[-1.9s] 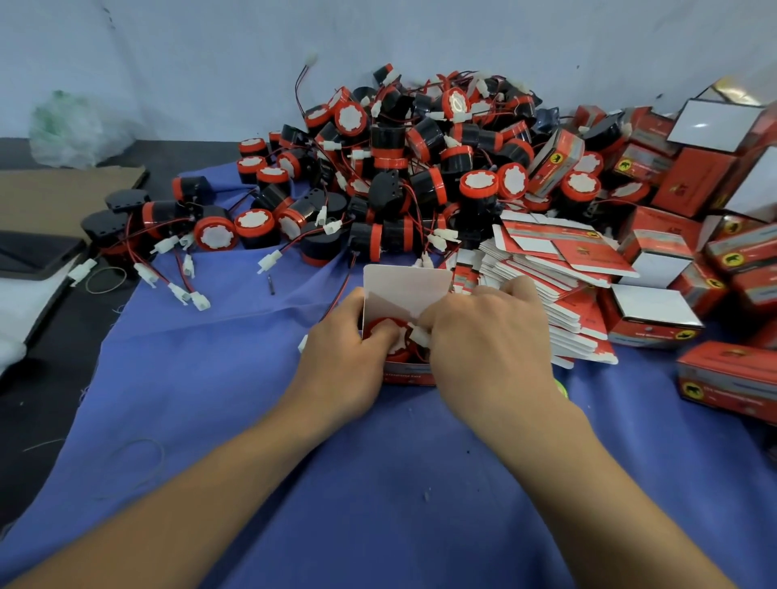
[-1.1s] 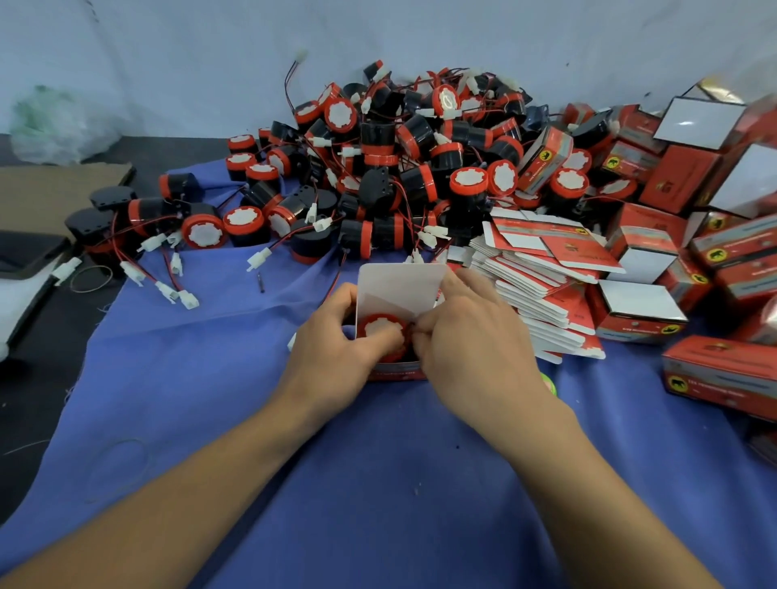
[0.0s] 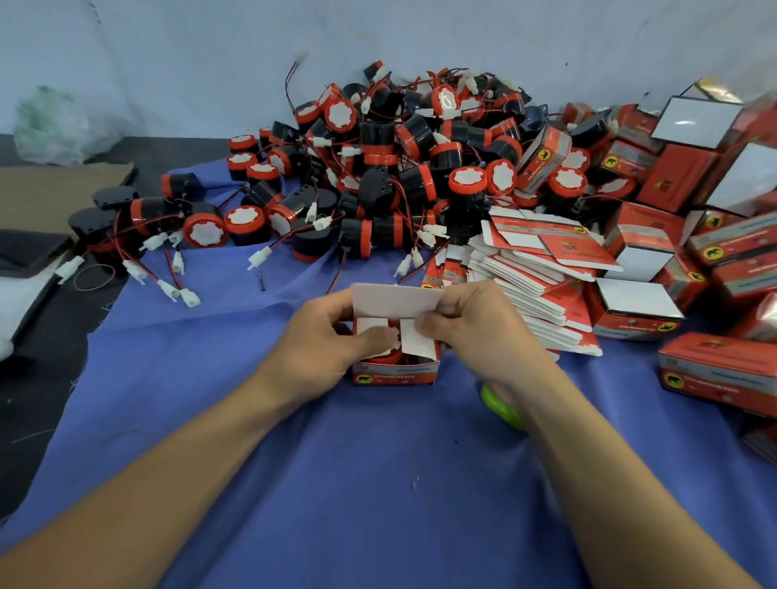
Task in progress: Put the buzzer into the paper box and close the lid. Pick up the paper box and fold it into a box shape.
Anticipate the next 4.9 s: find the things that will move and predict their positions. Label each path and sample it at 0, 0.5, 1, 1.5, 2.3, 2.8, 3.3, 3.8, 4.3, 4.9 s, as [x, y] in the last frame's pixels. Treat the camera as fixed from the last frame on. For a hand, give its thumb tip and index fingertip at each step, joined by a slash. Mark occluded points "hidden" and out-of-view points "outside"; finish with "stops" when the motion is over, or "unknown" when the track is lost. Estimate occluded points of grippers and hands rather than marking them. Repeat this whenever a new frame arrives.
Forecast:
red and white paper box: [396, 350] [391, 354] [392, 356] [393, 355] [720, 109] hidden hidden hidden hidden hidden
red and white paper box: [552, 240] [552, 240] [552, 240] [552, 240] [552, 240] [548, 236] [480, 263] [404, 285] [395, 280] [408, 281]
left hand: [393, 333]/[399, 301] [374, 363]/[390, 331] [389, 365]/[392, 326] [382, 347]/[387, 337] [368, 303]/[382, 293] [378, 323]/[387, 301] [383, 337]/[390, 303] [346, 276]/[371, 278] [370, 279]/[391, 260] [387, 301]/[377, 311]
right hand: [418, 321]/[399, 306] [420, 381]/[387, 330] [413, 361]/[392, 328] [403, 350]/[397, 313] [688, 155]/[632, 158] [494, 271]/[528, 243] [469, 299]/[467, 258] [450, 288]/[451, 265] [367, 322]/[400, 251] [465, 287]/[442, 267]

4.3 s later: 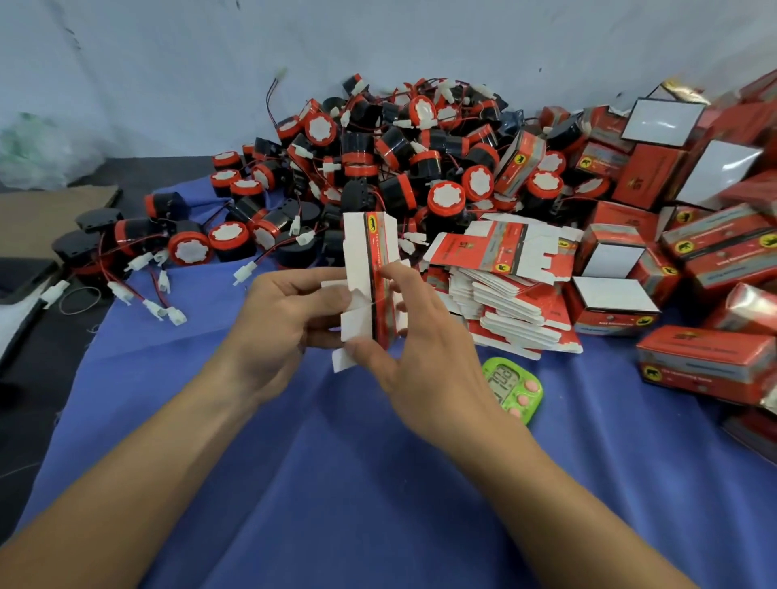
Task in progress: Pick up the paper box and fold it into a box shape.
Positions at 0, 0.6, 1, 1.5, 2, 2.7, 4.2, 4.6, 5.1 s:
red and white paper box: [374, 289] [386, 290] [386, 324] [377, 327] [368, 337] [387, 337] [378, 345] [366, 301] [343, 308]
left hand: [351, 289]/[370, 270] [367, 310]/[358, 321] [384, 309]/[365, 312] [378, 310]/[365, 285] [364, 333]/[366, 293] [376, 323]/[387, 276] [372, 307]/[382, 292] [378, 326]/[360, 268] [347, 351]/[323, 297]
right hand: [350, 332]/[378, 261] [444, 292]/[420, 274] [441, 298]/[416, 285] [410, 297]/[408, 291] [408, 286]/[387, 291] [413, 316]/[387, 291] [394, 305]/[373, 320] [385, 352]/[365, 299] [397, 172]/[392, 187]

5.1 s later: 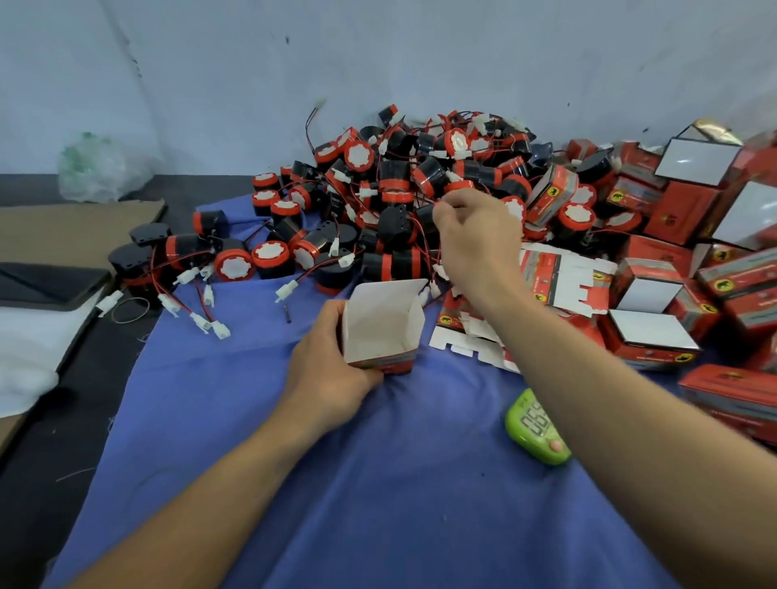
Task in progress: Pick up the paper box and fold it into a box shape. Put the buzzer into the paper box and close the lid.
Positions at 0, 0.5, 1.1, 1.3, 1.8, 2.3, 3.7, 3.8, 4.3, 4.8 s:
red and white paper box: [384, 330] [387, 333] [400, 355] [400, 355] [395, 354] [397, 347] [406, 357] stops
red and black buzzer: hidden [404, 190] [388, 341] [387, 346] [382, 342] [382, 342] [394, 353] stops
left hand: [384, 372]/[364, 318] [384, 381]/[372, 323] [385, 399]/[397, 332] [383, 401]/[398, 327] [404, 371]/[395, 319] [417, 361]/[381, 321] [398, 363]/[399, 322] [397, 364]/[399, 322] [395, 360]/[402, 321] [399, 355]/[405, 317]
right hand: [441, 202]/[434, 216] [417, 202]/[414, 215] [452, 325]/[439, 349] [444, 372]/[450, 389] [430, 335]/[432, 345] [495, 333]/[495, 336] [452, 330]/[457, 351] [440, 329]/[450, 346] [449, 343]/[429, 361] [436, 329]/[410, 319]

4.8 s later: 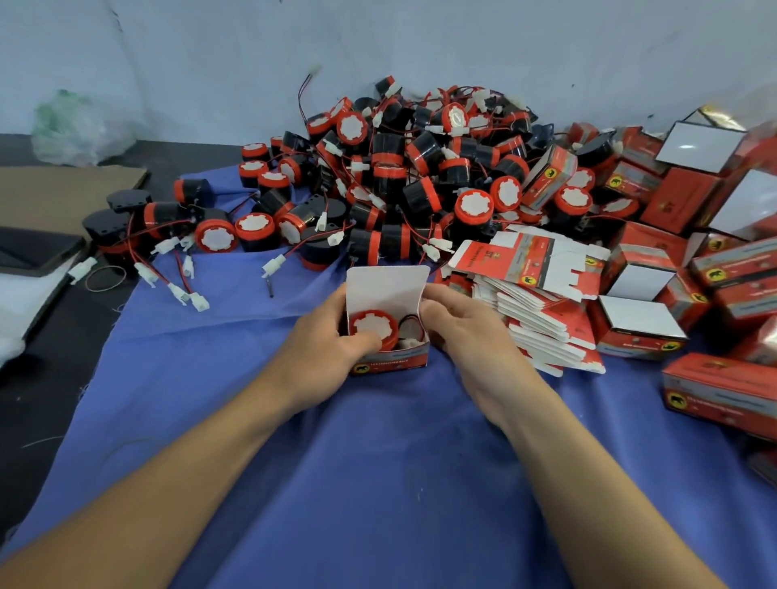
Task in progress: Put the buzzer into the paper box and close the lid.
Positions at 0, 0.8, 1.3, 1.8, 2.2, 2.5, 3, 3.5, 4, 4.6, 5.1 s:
red and white paper box: [387, 335] [383, 346] [382, 354] [384, 358] [384, 361] [385, 360] [384, 356] [391, 347] stops
red and black buzzer: [373, 330] [368, 342] hidden hidden hidden hidden hidden [376, 343] stops
left hand: [382, 334]/[390, 295] [371, 320]/[397, 301] [330, 363]/[386, 341] [373, 353]/[391, 329] [370, 330]/[388, 328] [372, 347]/[387, 336] [383, 375]/[397, 320] [398, 389]/[388, 278] [405, 391]/[393, 282] [396, 387]/[407, 297] [404, 380]/[401, 293]
right hand: [421, 308]/[395, 298] [412, 325]/[394, 306] [433, 348]/[386, 333] [409, 359]/[389, 327] [414, 335]/[388, 326] [409, 346]/[389, 326] [410, 374]/[407, 346] [433, 299]/[427, 313] [458, 327]/[454, 304] [417, 341]/[414, 343] [432, 320]/[432, 313]

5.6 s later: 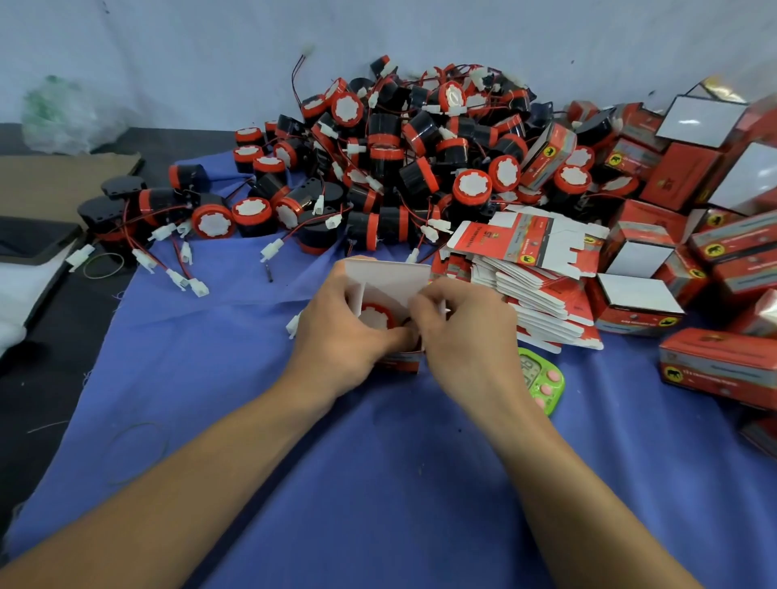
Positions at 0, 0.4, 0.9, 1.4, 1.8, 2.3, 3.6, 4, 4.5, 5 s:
red and white paper box: [391, 323] [370, 323] [378, 325] [379, 333] [381, 335] [382, 342] [398, 347] [396, 349] [396, 346] [439, 305]
red and black buzzer: [376, 319] [361, 317] [372, 332] [376, 328] [377, 329] hidden hidden hidden hidden hidden
left hand: [422, 333]/[380, 269] [394, 306]/[353, 283] [381, 302]/[379, 276] [362, 323]/[386, 295] [370, 319]/[389, 291] [364, 356]/[388, 322] [381, 333]/[392, 309] [385, 344]/[401, 320] [386, 346]/[402, 302] [369, 295]/[389, 272]
right hand: [419, 299]/[417, 322] [400, 316]/[400, 293] [399, 322]/[382, 294] [403, 314]/[389, 298] [400, 308]/[395, 297] [402, 351]/[384, 314] [421, 328]/[400, 317] [423, 337]/[400, 323] [414, 343]/[414, 308] [434, 329]/[443, 287]

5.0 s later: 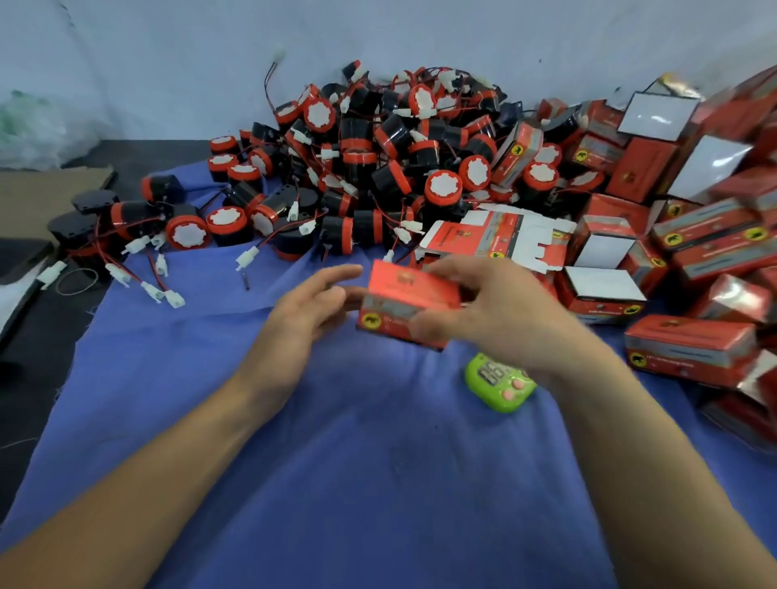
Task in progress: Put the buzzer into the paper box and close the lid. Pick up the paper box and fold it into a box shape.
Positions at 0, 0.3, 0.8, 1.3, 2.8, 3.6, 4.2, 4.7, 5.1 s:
red and white paper box: [409, 305] outside hidden hidden hidden hidden hidden hidden hidden
red and white paper box: [500, 238] [500, 238] [441, 277] [401, 241] [350, 278] [399, 308] [361, 311] [366, 312] [388, 318]
left hand: [342, 298]/[362, 275] [356, 310]/[377, 298] [355, 311]/[371, 290] [356, 289]/[360, 264] [344, 308]/[335, 263] [388, 342]/[356, 236] [343, 310]/[334, 238] [348, 320]/[352, 234] [361, 299]/[376, 264]
right hand: [404, 328]/[413, 287] [573, 126]/[576, 119] [460, 262]/[455, 259] [458, 218]/[434, 232] [347, 332]/[361, 327] [451, 286]/[458, 313] [390, 281]/[376, 290] [398, 295]/[364, 291] [409, 298]/[383, 281]

